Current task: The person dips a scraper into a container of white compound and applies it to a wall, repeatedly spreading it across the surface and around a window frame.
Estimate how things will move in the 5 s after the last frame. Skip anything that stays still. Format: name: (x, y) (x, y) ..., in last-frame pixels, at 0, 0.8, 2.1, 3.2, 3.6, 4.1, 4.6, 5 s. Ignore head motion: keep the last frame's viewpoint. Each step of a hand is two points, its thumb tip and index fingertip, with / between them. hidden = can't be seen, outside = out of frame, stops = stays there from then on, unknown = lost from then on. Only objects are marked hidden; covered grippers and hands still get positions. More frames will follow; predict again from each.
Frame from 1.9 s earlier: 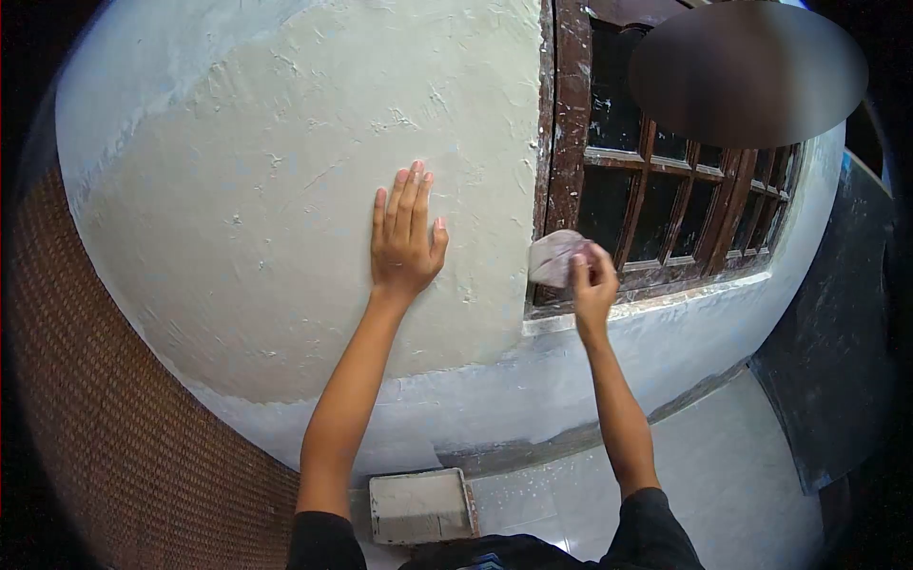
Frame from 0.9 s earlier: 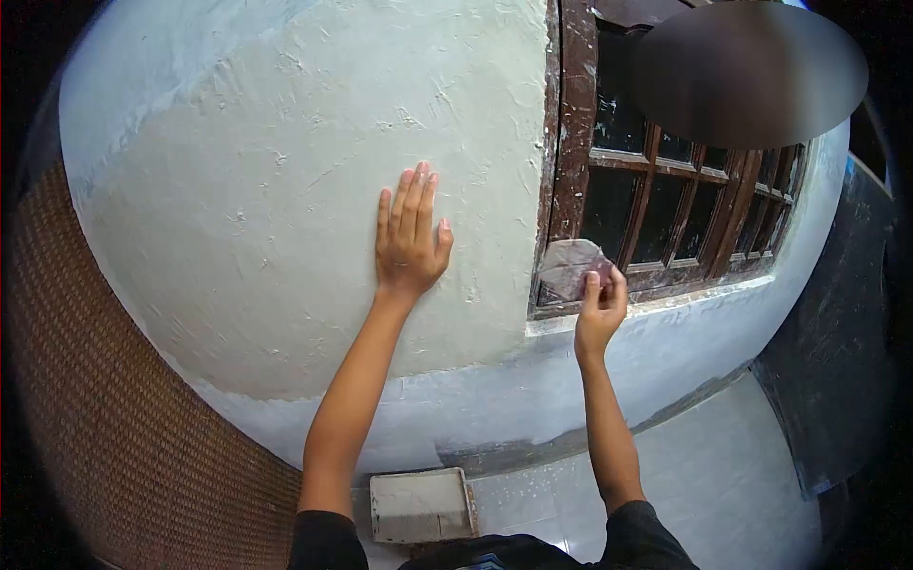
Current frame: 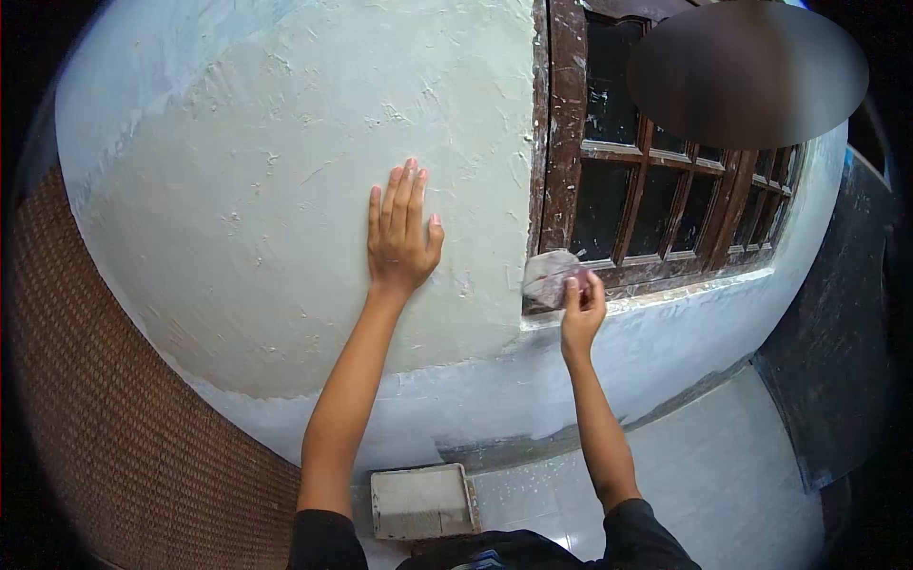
pink plaster-coated scraper: (553, 279) (523, 299) (566, 267) (438, 479) (446, 512) (440, 512) (439, 523) (441, 523)
right hand: (565, 281)/(571, 272) (543, 295)/(547, 283) (583, 269)/(585, 260) (444, 478)/(448, 472) (455, 515)/(454, 510) (450, 517)/(443, 509) (450, 528)/(443, 523) (448, 523)/(443, 519)

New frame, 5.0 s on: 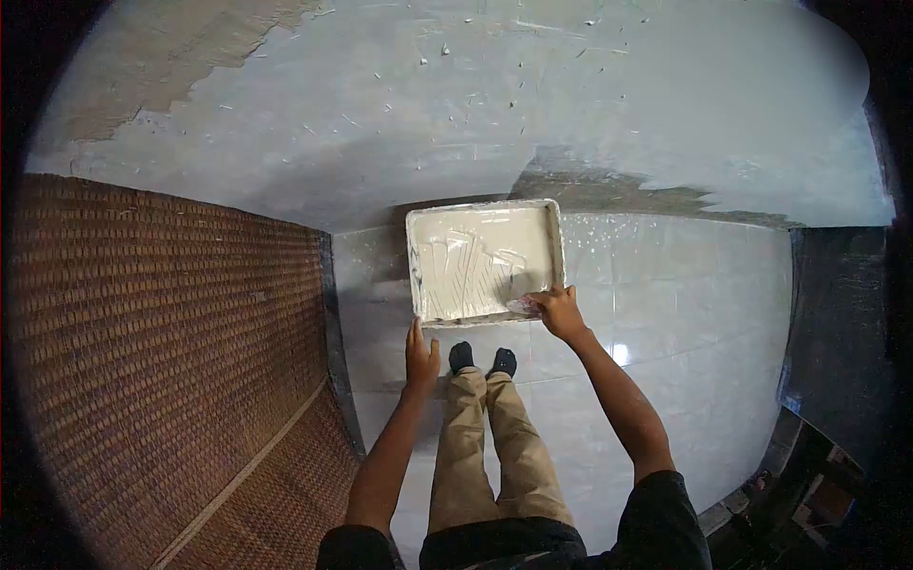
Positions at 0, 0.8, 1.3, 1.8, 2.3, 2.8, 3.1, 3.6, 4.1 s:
pink plaster-coated scraper: (524, 305) (547, 297) (600, 288) (835, 205) hidden hidden hidden hidden hidden
left hand: (433, 339)/(416, 316) (434, 336)/(416, 311) (477, 284)/(454, 239) (730, 75)/outside unknown
right hand: (536, 306)/(527, 298) (548, 279)/(539, 274) (618, 278)/(602, 267) (846, 243)/(840, 201) unknown

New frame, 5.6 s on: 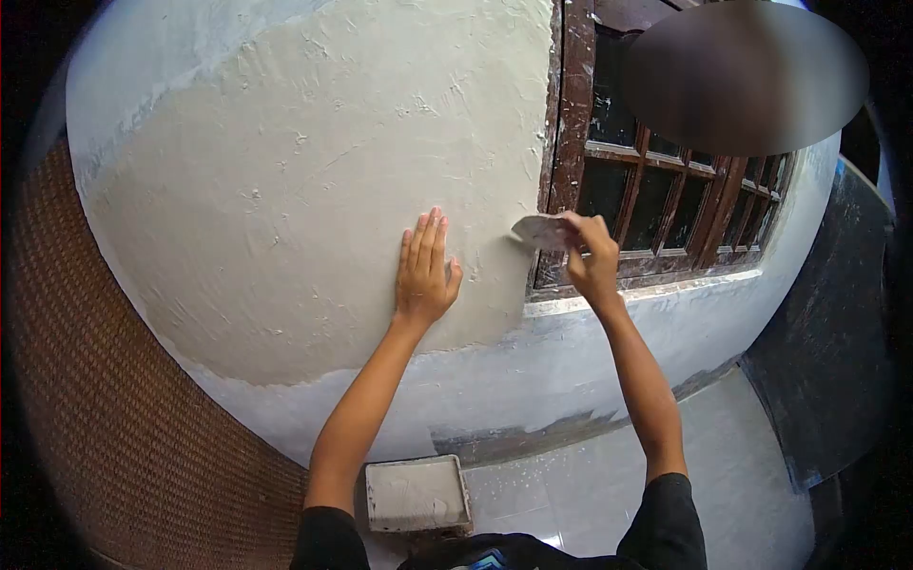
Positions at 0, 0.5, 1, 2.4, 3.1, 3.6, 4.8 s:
pink plaster-coated scraper: (542, 231) (518, 302) (504, 313) (504, 315) (535, 300) (536, 312) (573, 194)
right hand: (573, 242)/(563, 216) (531, 301)/(532, 289) (524, 307)/(521, 297) (521, 312)/(523, 303) (553, 297)/(555, 287) (550, 314)/(555, 308) (594, 198)/(600, 182)

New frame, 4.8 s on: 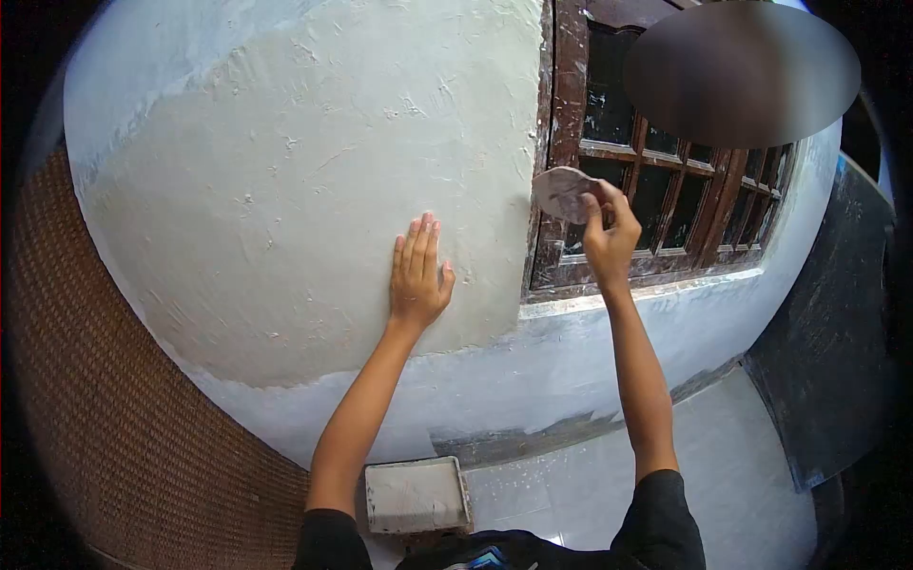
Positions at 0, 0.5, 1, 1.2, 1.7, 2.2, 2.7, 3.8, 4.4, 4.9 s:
pink plaster-coated scraper: (566, 194) (513, 289) (493, 279) (545, 238) (562, 229) (538, 244) (525, 276) (479, 417) (437, 505) (436, 513)
right hand: (588, 197)/(594, 182) (533, 282)/(536, 272) (514, 274)/(515, 263) (564, 240)/(568, 230) (583, 232)/(588, 222) (556, 244)/(559, 236) (546, 274)/(552, 262) (491, 417)/(494, 409) (447, 502)/(446, 497) (444, 515)/(441, 509)

